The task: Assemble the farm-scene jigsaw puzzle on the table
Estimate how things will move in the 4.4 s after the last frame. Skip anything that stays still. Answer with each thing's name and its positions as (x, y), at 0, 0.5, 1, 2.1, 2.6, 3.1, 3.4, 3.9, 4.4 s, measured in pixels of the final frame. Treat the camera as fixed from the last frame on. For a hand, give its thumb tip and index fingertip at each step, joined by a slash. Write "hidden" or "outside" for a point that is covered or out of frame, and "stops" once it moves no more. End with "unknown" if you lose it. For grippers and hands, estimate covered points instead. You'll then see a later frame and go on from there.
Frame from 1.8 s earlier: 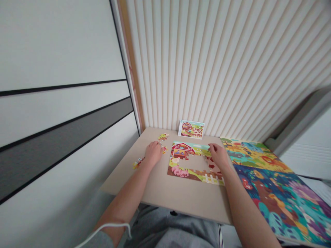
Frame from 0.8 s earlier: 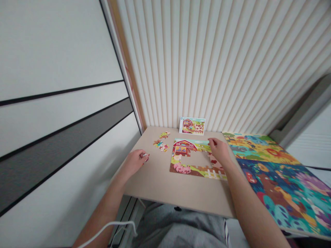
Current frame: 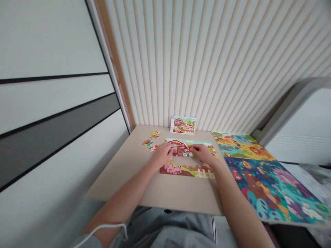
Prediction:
teal farmer puzzle piece: (148, 143) (148, 143) (148, 143) (149, 144) (149, 140) (182, 149) (185, 156) stops
left hand: (174, 150)/(175, 150) (178, 157)/(183, 153) unknown
right hand: (191, 149)/(187, 149) (188, 150)/(187, 150) (186, 151)/(188, 152) (193, 146)/(192, 149) (192, 145)/(191, 149) (184, 150)/(182, 151) (188, 156)/(187, 155) (188, 158)/(186, 158) (189, 158)/(188, 159)

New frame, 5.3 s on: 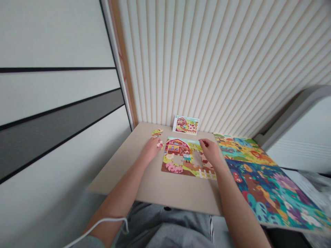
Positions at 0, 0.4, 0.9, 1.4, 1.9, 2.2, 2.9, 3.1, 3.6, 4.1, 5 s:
pink and white cow-face puzzle piece: (170, 149) (177, 150) (192, 150) (197, 151) (198, 152) (197, 152) (197, 152) (197, 153) (197, 153) (197, 153) hidden
yellow-green puzzle piece: (158, 131) (158, 131) (158, 131) (158, 131) (158, 131) (158, 131) (158, 131) (158, 131) (160, 134) (158, 139) (188, 155)
right hand: (202, 141)/(199, 142) (190, 150)/(187, 148) (192, 151)/(192, 147) (196, 153)/(199, 151) (198, 153)/(200, 151) (196, 155)/(199, 154) (199, 152)/(197, 153) (204, 145)/(201, 145) (202, 147)/(200, 147) (206, 145)/(203, 145) (192, 156)/(192, 154)

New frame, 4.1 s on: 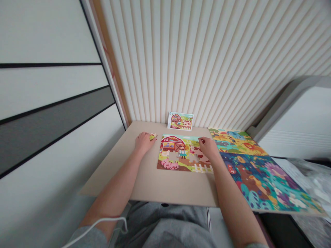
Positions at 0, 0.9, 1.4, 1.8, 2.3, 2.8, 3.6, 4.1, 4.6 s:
yellow-green puzzle piece: (153, 137) (183, 151) (190, 155) stops
yellow and brown puzzle piece: (150, 132) (150, 132) (150, 132) (150, 132) (150, 132) (152, 140) (154, 142) (153, 141) (159, 137)
left hand: (155, 138)/(151, 137) (180, 158)/(183, 145) (181, 160)/(184, 157) (185, 164)/(190, 162) (183, 162)/(189, 160) (154, 143)/(149, 141) (153, 143)/(151, 137) (156, 143)/(151, 140) (159, 137)/(159, 134)
right hand: (200, 140)/(198, 140) (187, 151)/(187, 150) (195, 156)/(198, 156) (197, 156)/(197, 154) (197, 154)/(198, 154) (199, 143)/(200, 145) stops

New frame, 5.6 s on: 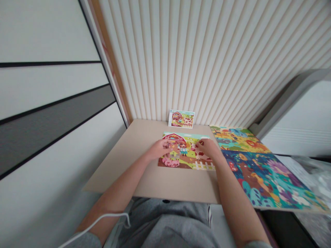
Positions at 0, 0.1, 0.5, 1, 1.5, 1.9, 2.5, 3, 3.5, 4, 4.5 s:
farm-scene jigsaw puzzle: (187, 150) (187, 150) (187, 150) (187, 150) (187, 150) (187, 150) (187, 150) (187, 150) (187, 150) (192, 139) (196, 134)
yellow and brown puzzle piece: (172, 146) (173, 147) (174, 152) (174, 154) hidden hidden hidden hidden hidden hidden hidden
left hand: (175, 150)/(173, 147) (175, 150)/(172, 149) (175, 151)/(174, 150) (176, 156)/(178, 154) (176, 156)/(181, 151) (180, 160)/(185, 151) (179, 156)/(182, 145) (180, 151)/(181, 141) (171, 155)/(176, 146) (173, 149)/(178, 139) (176, 137)/(179, 130)
right hand: (197, 143)/(199, 146) (197, 143)/(199, 146) (197, 143)/(199, 146) (197, 143)/(198, 146) (198, 142)/(199, 144) (202, 141)/(203, 141) (188, 143)/(194, 137) (188, 141)/(191, 137) (186, 151)/(184, 142) (194, 146)/(193, 137) (197, 143)/(195, 135)

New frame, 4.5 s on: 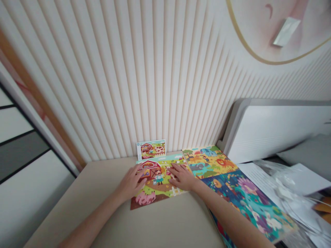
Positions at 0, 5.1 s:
right hand: (170, 181)/(168, 169) (255, 172)/(249, 175)

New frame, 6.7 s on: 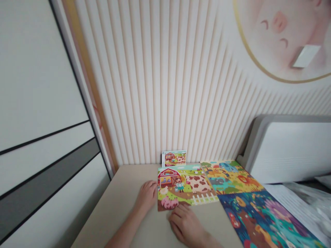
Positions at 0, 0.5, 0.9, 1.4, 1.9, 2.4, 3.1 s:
farm-scene jigsaw puzzle: (185, 185) (185, 185) (185, 185) (185, 185) (184, 186) (174, 193) (171, 200)
left hand: (155, 188)/(159, 186) (154, 193)/(160, 186) (154, 194)/(159, 187) (155, 194)/(160, 187) (155, 193)/(160, 186) (154, 188)/(156, 183) (148, 184)/(146, 180)
right hand: (173, 223)/(172, 223) (168, 220)/(164, 222) (170, 219)/(165, 221) (176, 207)/(173, 209) (196, 187)/(195, 179) (190, 196)/(190, 187) (194, 182)/(194, 187)

